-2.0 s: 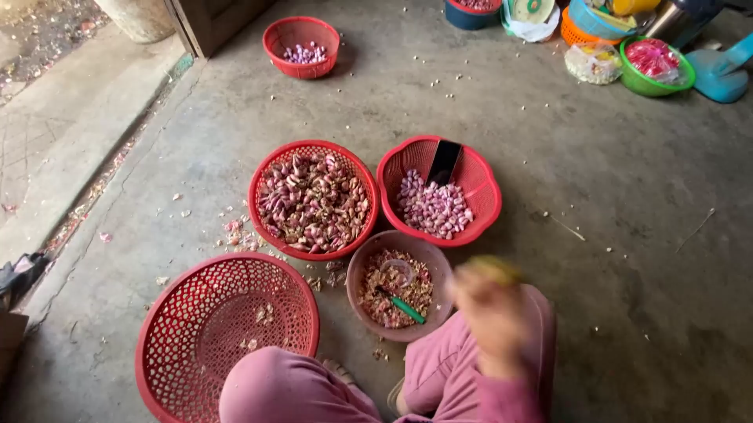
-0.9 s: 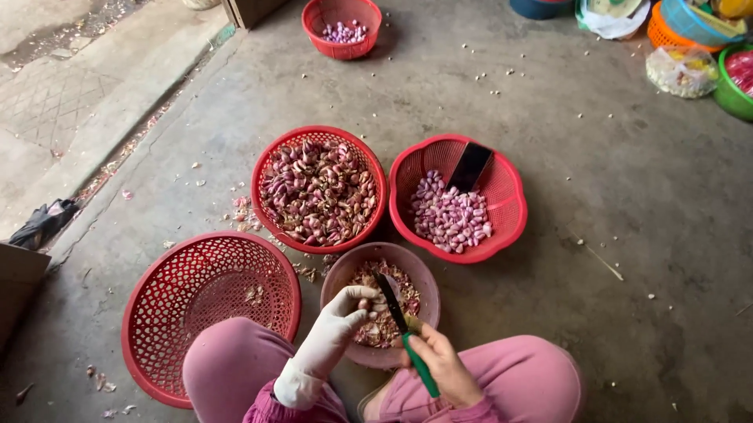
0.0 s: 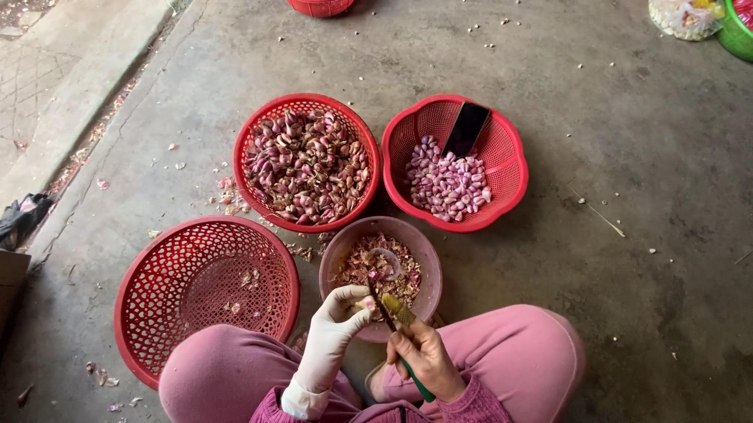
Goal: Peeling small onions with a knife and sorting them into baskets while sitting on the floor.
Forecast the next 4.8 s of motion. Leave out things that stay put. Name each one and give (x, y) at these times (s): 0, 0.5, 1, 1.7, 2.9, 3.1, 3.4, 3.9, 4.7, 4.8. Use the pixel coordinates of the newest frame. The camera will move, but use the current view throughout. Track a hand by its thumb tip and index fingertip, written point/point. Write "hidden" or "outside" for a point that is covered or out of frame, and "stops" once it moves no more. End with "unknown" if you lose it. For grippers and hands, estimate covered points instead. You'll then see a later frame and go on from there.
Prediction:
green-handled knife: (399, 341) (396, 344) (397, 342) (402, 345) (404, 356) (401, 357) (404, 353) (408, 347) (399, 343) (398, 342)
right hand: (394, 340)/(393, 340) (389, 345)/(381, 327) (392, 343)/(384, 317) (398, 339)/(388, 313) (403, 339)/(388, 307) (399, 340)/(388, 309) (406, 337)/(388, 300) (409, 333)/(387, 304) (393, 338)/(380, 325) (391, 338)/(380, 312)

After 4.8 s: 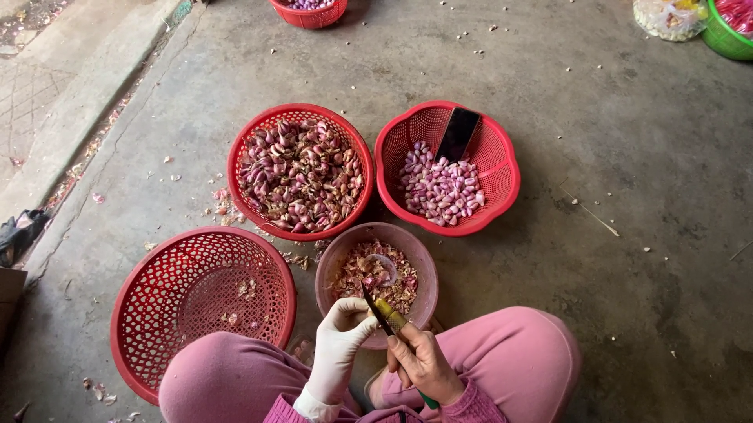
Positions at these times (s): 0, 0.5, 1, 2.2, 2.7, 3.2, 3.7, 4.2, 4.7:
green-handled knife: (397, 345) (408, 358) (403, 357) (409, 356) (406, 356) (401, 357) (407, 355) (399, 356) (401, 359)
right hand: (389, 342)/(377, 316) (403, 338)/(391, 307) (401, 342)/(385, 309) (403, 335)/(388, 311) (406, 340)/(385, 319) (398, 343)/(382, 313) (403, 337)/(387, 320) (396, 342)/(384, 306) (398, 343)/(385, 310)

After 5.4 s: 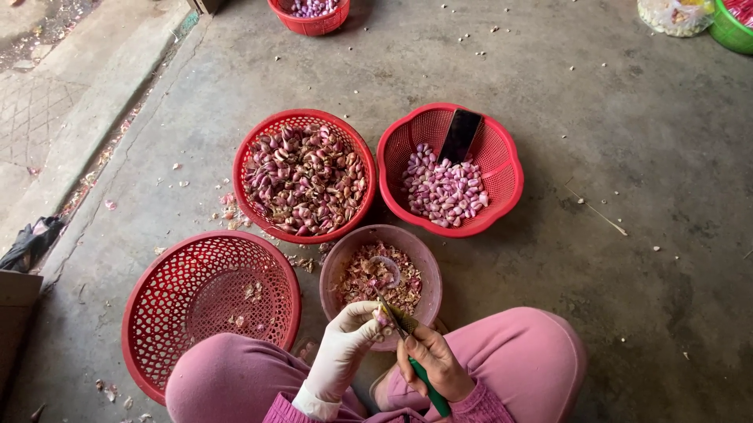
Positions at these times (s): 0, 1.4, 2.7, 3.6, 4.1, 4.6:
green-handled knife: (411, 357) (410, 359) (417, 358) (408, 354) (424, 345) (420, 334)
small purple shallot: (381, 316) (376, 312) (380, 313) (377, 309) (374, 284) hidden
left hand: (377, 322)/(380, 307) (376, 319)/(376, 298) (374, 319)/(379, 303) (374, 313)/(377, 302) (369, 281)/(375, 272) (347, 183)/(346, 180)
right hand: (410, 343)/(389, 325) (405, 337)/(387, 321) (411, 337)/(393, 308) (403, 338)/(385, 326) (420, 320)/(417, 319) (416, 317)/(409, 285)

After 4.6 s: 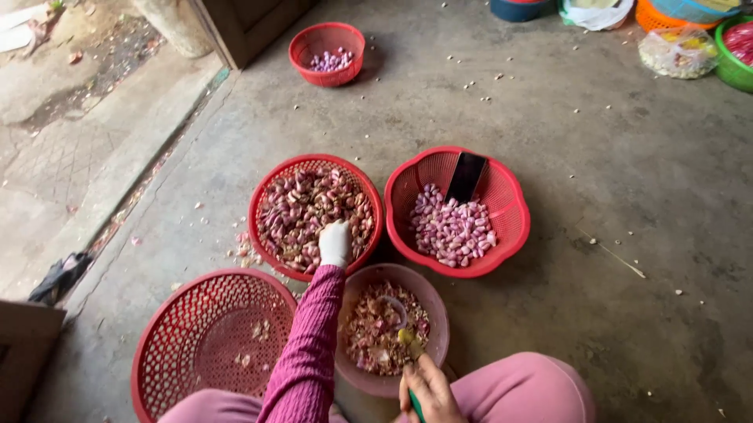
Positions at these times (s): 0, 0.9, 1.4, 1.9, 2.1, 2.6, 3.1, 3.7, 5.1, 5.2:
green-handled knife: (413, 391) (398, 370) (386, 385) (395, 375) (396, 374) (404, 387) (395, 375) (408, 384) (416, 381) (403, 387)
left hand: (347, 230)/(346, 227) (371, 333)/(370, 321) (353, 327)/(362, 313) (365, 338)/(367, 327) (367, 339)/(367, 328) (366, 339)/(368, 324) (366, 340)/(365, 327) (363, 337)/(365, 330) (367, 340)/(373, 328) (368, 341)/(370, 332)
right hand: (408, 373)/(402, 337) (389, 349)/(381, 324) (383, 370)/(378, 328) (385, 367)/(378, 334) (387, 365)/(381, 331) (396, 364)/(387, 326) (385, 371)/(375, 344) (400, 359)/(386, 337) (408, 361)/(397, 347) (398, 368)/(387, 341)

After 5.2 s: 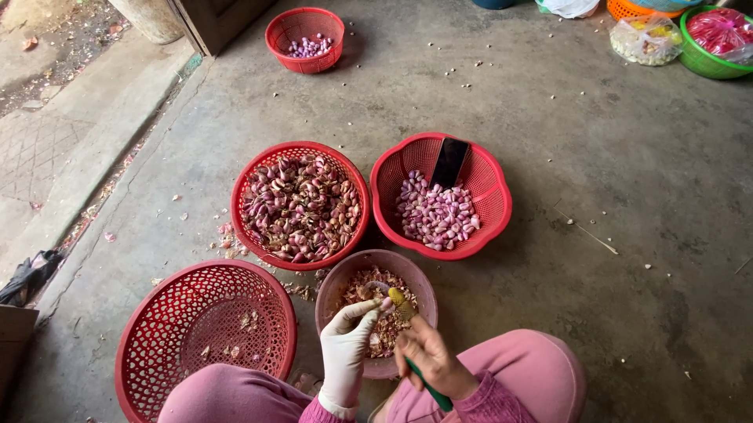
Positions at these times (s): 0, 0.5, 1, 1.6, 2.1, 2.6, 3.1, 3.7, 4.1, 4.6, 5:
green-handled knife: (408, 357) (407, 353) (407, 350) (430, 341) (468, 335) (448, 346) (427, 360) (414, 353) (414, 346) (417, 356) (420, 360)
small purple shallot: hidden hidden hidden hidden hidden (423, 290) (396, 312) (389, 308) (395, 316) (386, 311) (393, 308)
left hand: (373, 315)/(375, 306) (374, 314)/(374, 305) (373, 310)/(375, 302) (400, 310)/(399, 287) (427, 230)/(417, 218) (414, 295)/(417, 278) (388, 307)/(395, 304) (386, 316)/(385, 307) (392, 322)/(391, 315) (386, 317)/(383, 306) (388, 317)/(386, 295)
right hand: (403, 340)/(390, 315) (404, 335)/(391, 310) (401, 334)/(385, 308) (423, 333)/(415, 302) (468, 306)/(466, 279) (447, 327)/(436, 297) (421, 342)/(415, 336) (411, 341)/(397, 311) (410, 339)/(401, 308) (414, 343)/(399, 315) (416, 337)/(401, 308)

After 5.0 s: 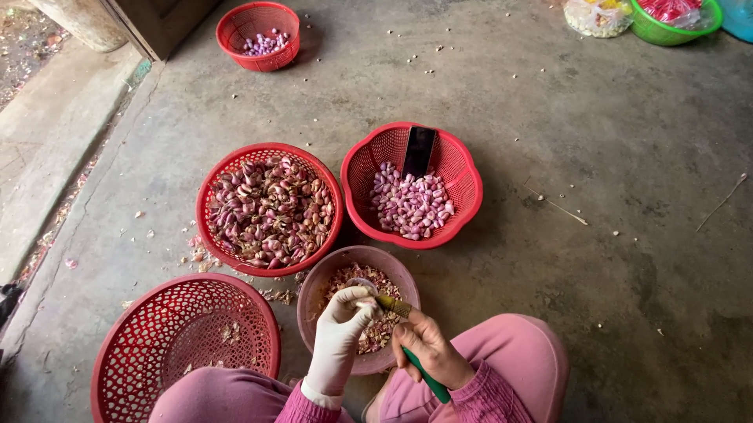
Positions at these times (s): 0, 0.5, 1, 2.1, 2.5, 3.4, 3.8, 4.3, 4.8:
green-handled knife: (405, 350) (406, 352) (412, 349) (416, 344) (438, 325) (410, 324) (386, 340) (406, 344) (380, 346)
small purple shallot: (374, 302) (372, 302) (376, 302) (374, 296) (412, 275) hidden hidden hidden hidden
small purple shallot: hidden hidden hidden hidden hidden hidden (356, 295) (333, 306) (349, 321)
left hand: (370, 311)/(367, 290) (370, 313)/(369, 290) (370, 313)/(368, 299) (376, 308)/(374, 295) (412, 279)/(413, 268) (318, 223)/(315, 219) (351, 296)/(359, 293) (331, 311)/(337, 298) (355, 327)/(351, 323)
right hand: (399, 328)/(383, 300) (398, 333)/(383, 306) (404, 326)/(386, 310) (407, 320)/(393, 304) (435, 296)/(438, 273) (405, 309)/(394, 291) (380, 333)/(368, 301) (396, 322)/(378, 308) (375, 342)/(363, 313)

